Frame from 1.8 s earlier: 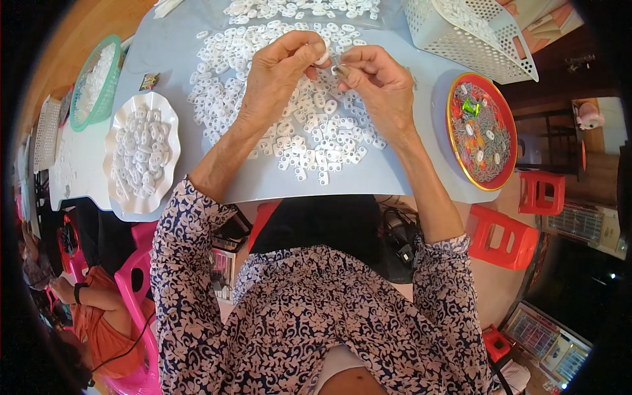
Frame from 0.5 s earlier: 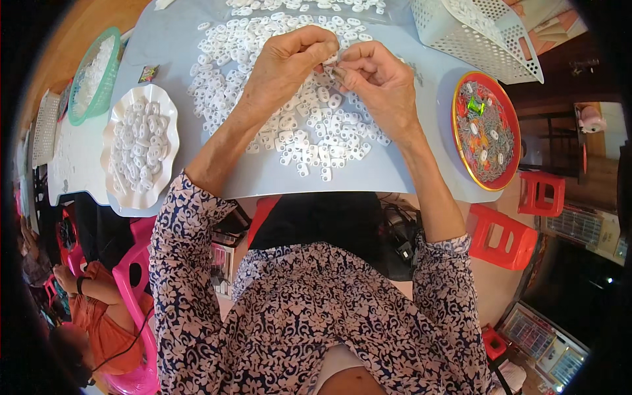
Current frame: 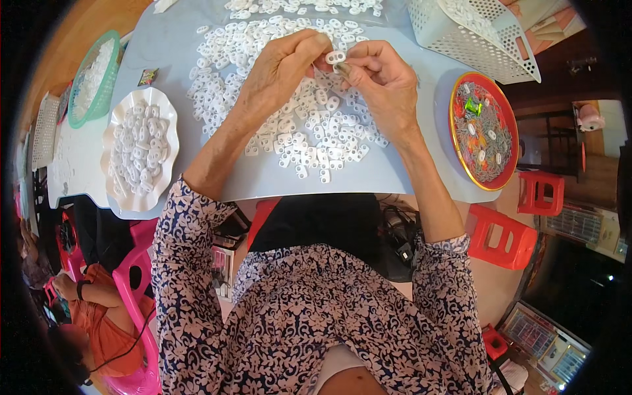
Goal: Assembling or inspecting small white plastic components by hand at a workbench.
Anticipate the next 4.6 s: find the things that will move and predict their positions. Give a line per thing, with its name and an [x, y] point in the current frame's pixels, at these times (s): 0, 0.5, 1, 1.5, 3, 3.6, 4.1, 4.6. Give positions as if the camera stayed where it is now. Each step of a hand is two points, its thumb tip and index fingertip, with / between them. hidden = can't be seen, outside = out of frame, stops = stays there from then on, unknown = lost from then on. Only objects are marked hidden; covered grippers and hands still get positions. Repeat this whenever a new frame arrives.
left hand: [324, 44]/[332, 55] [330, 57]/[330, 75] [326, 58]/[326, 73] [328, 60]/[321, 78] [328, 59]/[323, 76] [324, 72]/[321, 76] [285, 30]/[293, 37] [304, 40]/[308, 45]
right hand: [345, 67]/[348, 56] [345, 67]/[350, 57] [327, 82]/[335, 52] [331, 81]/[338, 57] [345, 68]/[338, 56] [354, 63]/[350, 56] [369, 49]/[368, 43] [340, 88]/[339, 83]

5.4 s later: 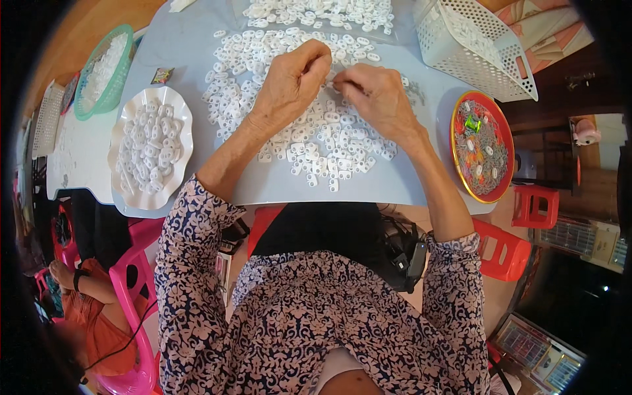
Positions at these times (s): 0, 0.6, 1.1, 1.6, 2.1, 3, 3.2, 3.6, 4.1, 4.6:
small white plastic two-hole component: hidden [337, 68] [338, 66] [328, 63] [334, 70] [336, 74] [339, 75] [341, 77] [341, 79] [343, 82]
left hand: [323, 60]/[326, 63] [331, 75]/[333, 82] [336, 72]/[337, 79] [324, 70]/[328, 78] [334, 75]/[334, 83] [333, 79]/[334, 85] [335, 81]/[336, 88] [337, 83]/[338, 89] stops
right hand: [342, 87]/[339, 79] [349, 71]/[346, 69] [355, 69]/[351, 68] [416, 75]/[414, 71] [399, 89]/[400, 87] [398, 92]/[397, 90] [399, 88]/[400, 86] [394, 95]/[395, 92] [404, 106]/[405, 102] [406, 119]/[405, 118]

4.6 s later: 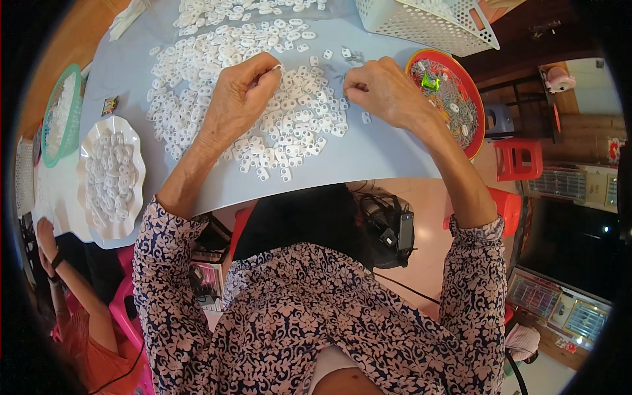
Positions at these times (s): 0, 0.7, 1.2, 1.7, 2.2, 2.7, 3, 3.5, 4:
right hand: [354, 91]/[354, 90] [300, 56]/[292, 53] [288, 54]/[285, 45] [289, 61]/[285, 49] [288, 61]/[288, 64] [290, 52]/[287, 58] [287, 54]/[289, 61] [293, 50]/[288, 60] [287, 57]/[290, 65]

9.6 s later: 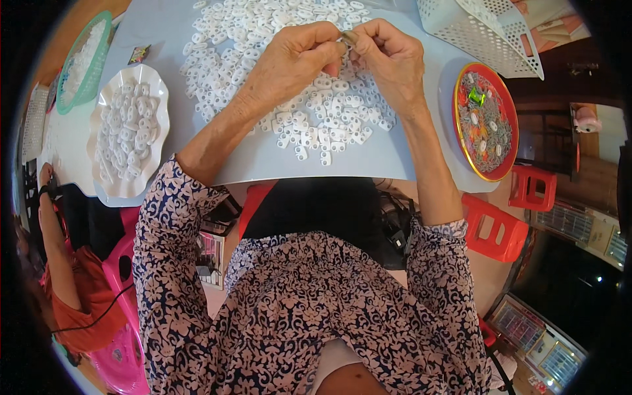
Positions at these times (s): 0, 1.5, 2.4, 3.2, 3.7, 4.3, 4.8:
small white plastic two-hole component: [342, 41] [320, 34] [332, 43] [329, 32] [328, 28] [331, 34] [336, 34]
left hand: [339, 49]/[338, 64] [313, 28]/[322, 34] [325, 39]/[329, 46] [318, 24]/[327, 30] [315, 23]/[326, 28] [319, 27]/[329, 31] [321, 24]/[330, 38]
right hand: [349, 36]/[350, 44] [349, 44]/[342, 35] [341, 54]/[337, 32] [343, 52]/[339, 29] stops

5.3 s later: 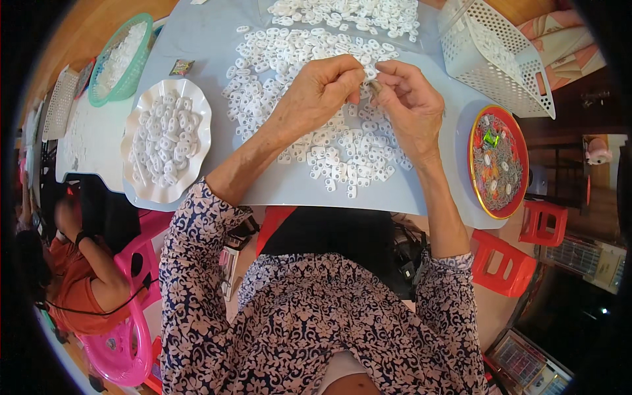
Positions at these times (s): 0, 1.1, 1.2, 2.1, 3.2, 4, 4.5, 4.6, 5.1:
small white plastic two-hole component: [369, 73] [366, 88] [366, 88] [371, 87] hidden hidden hidden hidden hidden
left hand: [358, 74]/[360, 88] [358, 79]/[355, 96] [358, 79]/[355, 97] [357, 82]/[351, 98] [338, 83]/[341, 85] [343, 216]/[342, 216] [373, 186]/[372, 184] [391, 201]/[389, 198] [354, 127]/[355, 139]
right hand: [375, 88]/[377, 66] [361, 100]/[365, 76] [361, 100]/[365, 76] [363, 98]/[372, 84] [418, 65]/[416, 59] [365, 192]/[357, 184] [423, 129]/[418, 120] [435, 144]/[437, 131] [372, 134]/[377, 109]

